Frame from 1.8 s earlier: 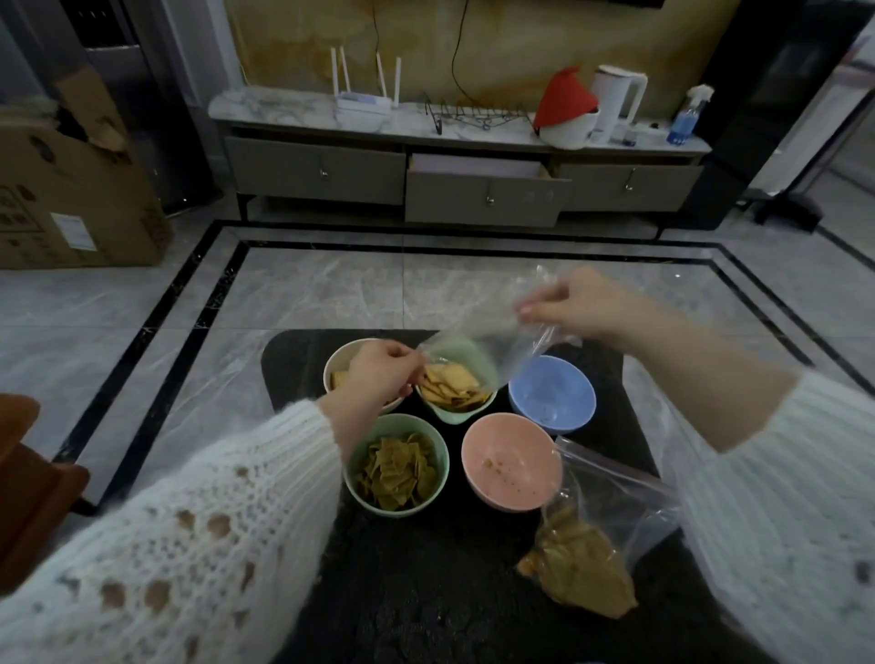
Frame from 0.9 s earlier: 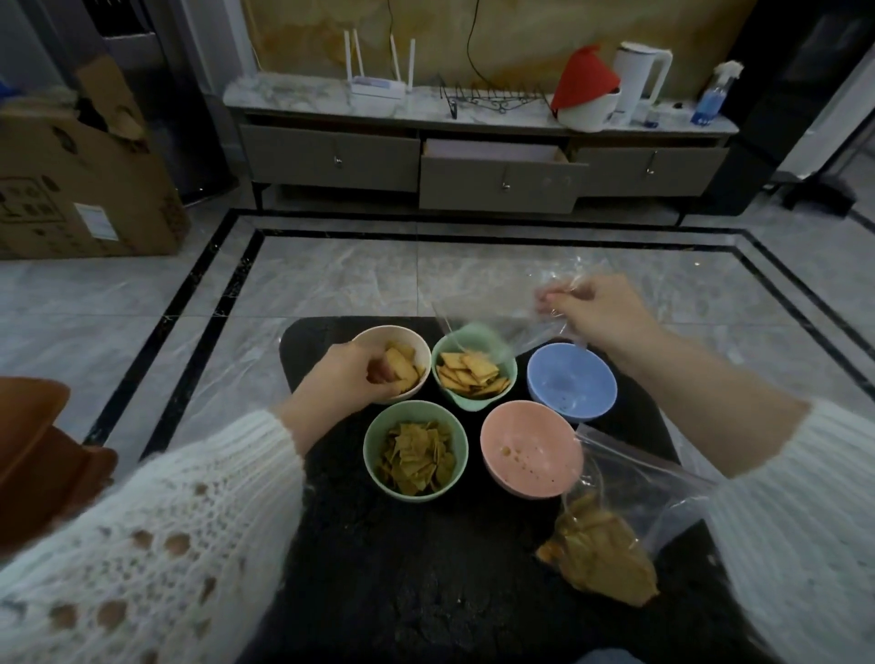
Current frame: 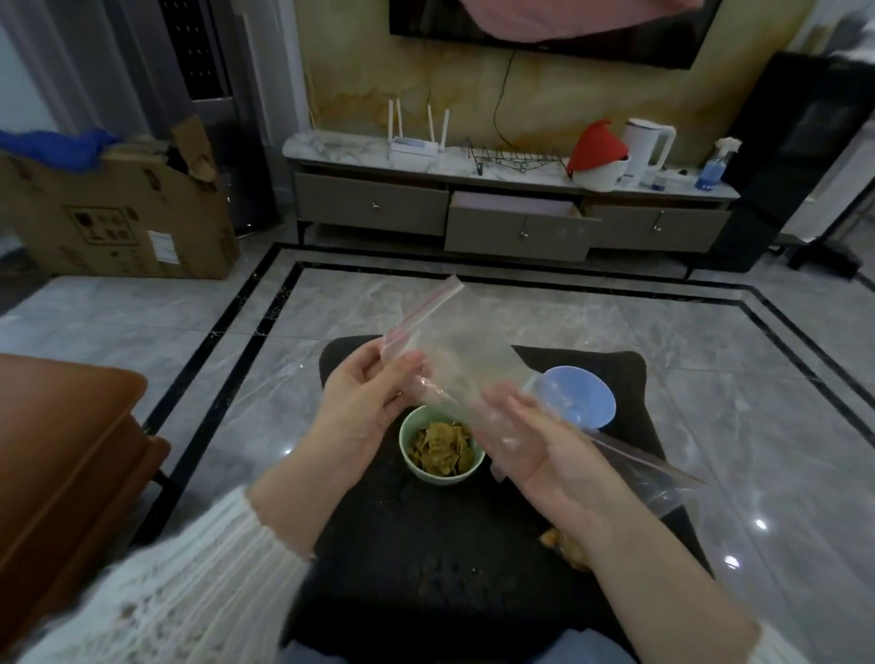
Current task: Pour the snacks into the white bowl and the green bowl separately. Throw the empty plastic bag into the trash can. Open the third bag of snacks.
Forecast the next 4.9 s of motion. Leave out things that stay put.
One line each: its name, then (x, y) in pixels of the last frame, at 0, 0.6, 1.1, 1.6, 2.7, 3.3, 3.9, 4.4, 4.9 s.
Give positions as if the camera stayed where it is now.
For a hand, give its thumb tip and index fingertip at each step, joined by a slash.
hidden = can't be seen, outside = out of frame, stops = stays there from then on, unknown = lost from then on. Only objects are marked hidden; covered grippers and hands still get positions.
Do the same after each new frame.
clear empty zip bag: (458, 363) (70, 581) outside outside outside stops
clear zip bag of crackers: (622, 496) (622, 496) (622, 496) (622, 496) (622, 496) (622, 496) (591, 514) (506, 491) (503, 568)
left hand: (417, 357)/(415, 344) (18, 558)/outside outside outside (338, 619)/(351, 570) (597, 632)/(601, 561) (597, 594)/(612, 564) (565, 526)/(565, 509) (505, 546)/(516, 539)
right hand: (503, 402)/(490, 386) (115, 505)/(102, 490) outside outside (398, 588)/(373, 550) (659, 486)/(654, 431) (638, 482)/(629, 480) (561, 504)/(551, 495) (514, 566)/(507, 545)

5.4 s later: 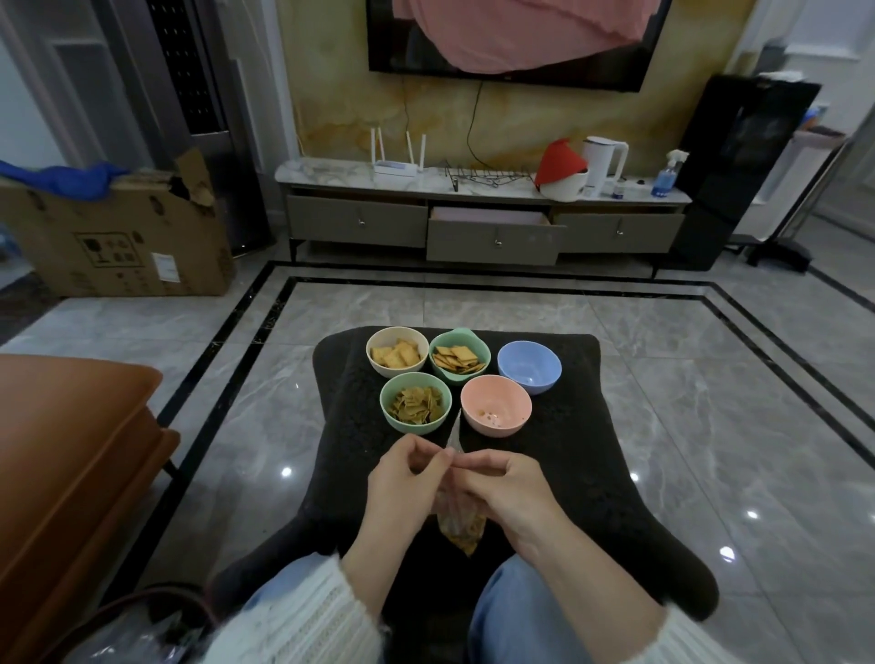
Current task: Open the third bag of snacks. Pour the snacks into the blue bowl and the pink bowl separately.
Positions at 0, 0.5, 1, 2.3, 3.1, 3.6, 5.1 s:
clear zip bag of crackers: (458, 496) (459, 499) (454, 500) (449, 465) (497, 432) (491, 422) (554, 359)
left hand: (454, 450)/(451, 457) (444, 462)/(445, 466) (432, 467)/(435, 475) (427, 451)/(422, 419) (498, 463)/(497, 407) (517, 382)/(508, 378) (538, 308)/(530, 315)
right hand: (442, 475)/(440, 462) (443, 482)/(442, 476) (437, 485)/(437, 481) (469, 405)/(476, 415) (508, 357)/(519, 372) (569, 343)/(546, 357) (609, 352)/(584, 361)

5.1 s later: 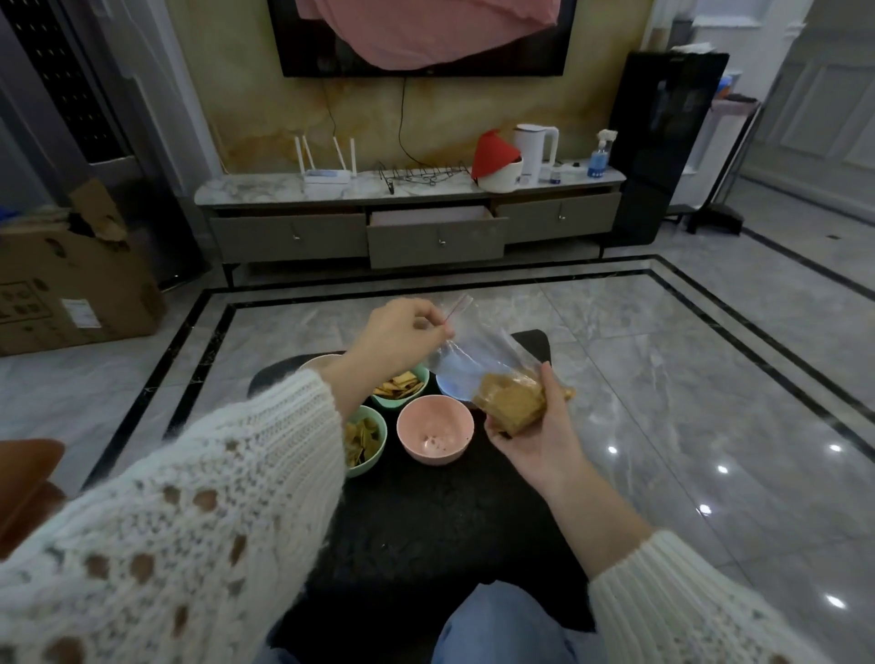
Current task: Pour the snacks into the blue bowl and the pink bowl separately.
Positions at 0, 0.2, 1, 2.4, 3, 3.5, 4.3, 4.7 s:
clear zip bag of crackers: (492, 370) (504, 359) (506, 355) (493, 348) (491, 342) (488, 353) (504, 360) (506, 354)
left hand: (453, 327)/(446, 335) (460, 326)/(459, 328) (458, 327)/(458, 329) (442, 347)/(442, 351) (435, 343)/(437, 347) (439, 351)/(438, 355) (461, 337)/(461, 340) (458, 335)/(457, 337)
right hand: (536, 364)/(517, 374) (537, 352)/(539, 363) (530, 330)/(543, 335) (506, 317)/(516, 320) (503, 303)/(514, 313) (506, 317)/(514, 327) (532, 334)/(532, 344) (539, 328)/(538, 335)

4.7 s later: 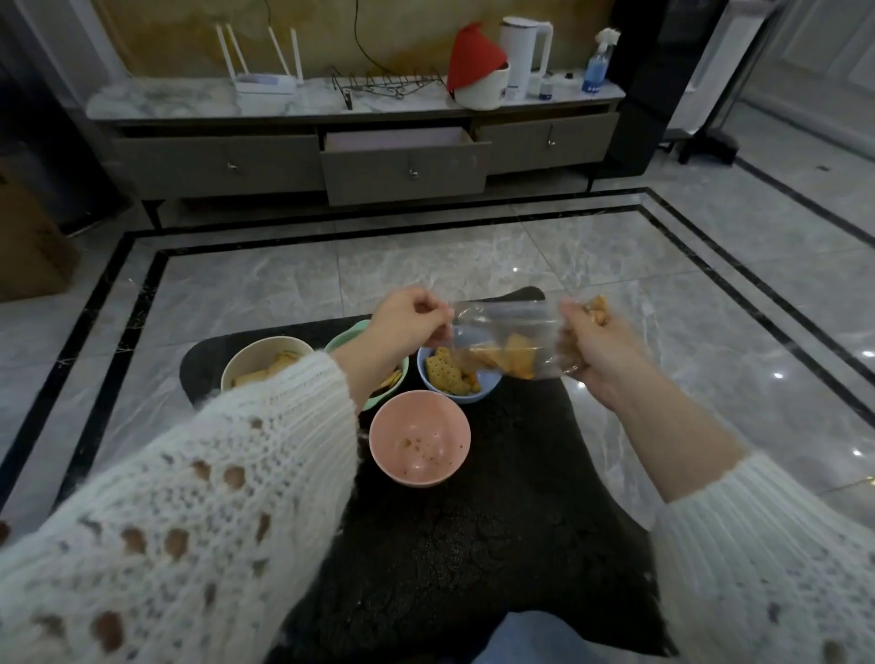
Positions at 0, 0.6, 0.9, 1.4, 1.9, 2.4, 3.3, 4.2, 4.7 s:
clear zip bag of crackers: (511, 340) (516, 331) (504, 339) (509, 341) (533, 347) (542, 342) (486, 374) (430, 393) (433, 395)
left hand: (448, 315)/(446, 316) (445, 313)/(444, 315) (437, 322)/(435, 325) (447, 331)/(446, 330) (472, 309)/(470, 309) (489, 288)/(485, 287) (422, 324)/(417, 325) (367, 415)/(374, 422) (367, 427)/(372, 428)
right hand: (557, 303)/(554, 313) (556, 287)/(555, 299) (546, 296)/(544, 305) (555, 298)/(555, 308) (571, 317)/(570, 324) (573, 320)/(573, 327) (539, 339)/(539, 354) (437, 332)/(459, 330) (433, 370)/(457, 330)

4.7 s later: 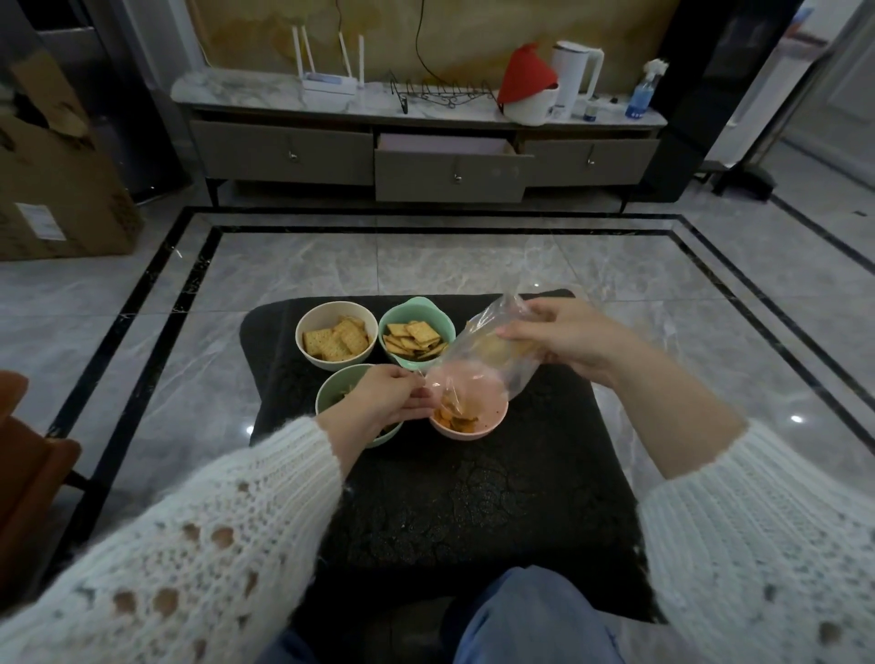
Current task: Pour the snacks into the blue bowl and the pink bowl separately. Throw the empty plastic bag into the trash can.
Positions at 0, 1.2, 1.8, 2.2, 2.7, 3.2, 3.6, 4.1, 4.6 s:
clear zip bag of crackers: (484, 359) (487, 348) (496, 330) (479, 252) (238, 310) outside outside outside outside
left hand: (423, 381)/(425, 384) (449, 353)/(445, 357) (444, 320)/(442, 323) (421, 235)/(420, 236) (141, 297)/(138, 288) outside outside outside outside
right hand: (492, 332)/(510, 306) (512, 301)/(513, 287) (528, 306)/(532, 301) (534, 243)/(539, 245) (327, 309)/(317, 314) outside outside outside outside

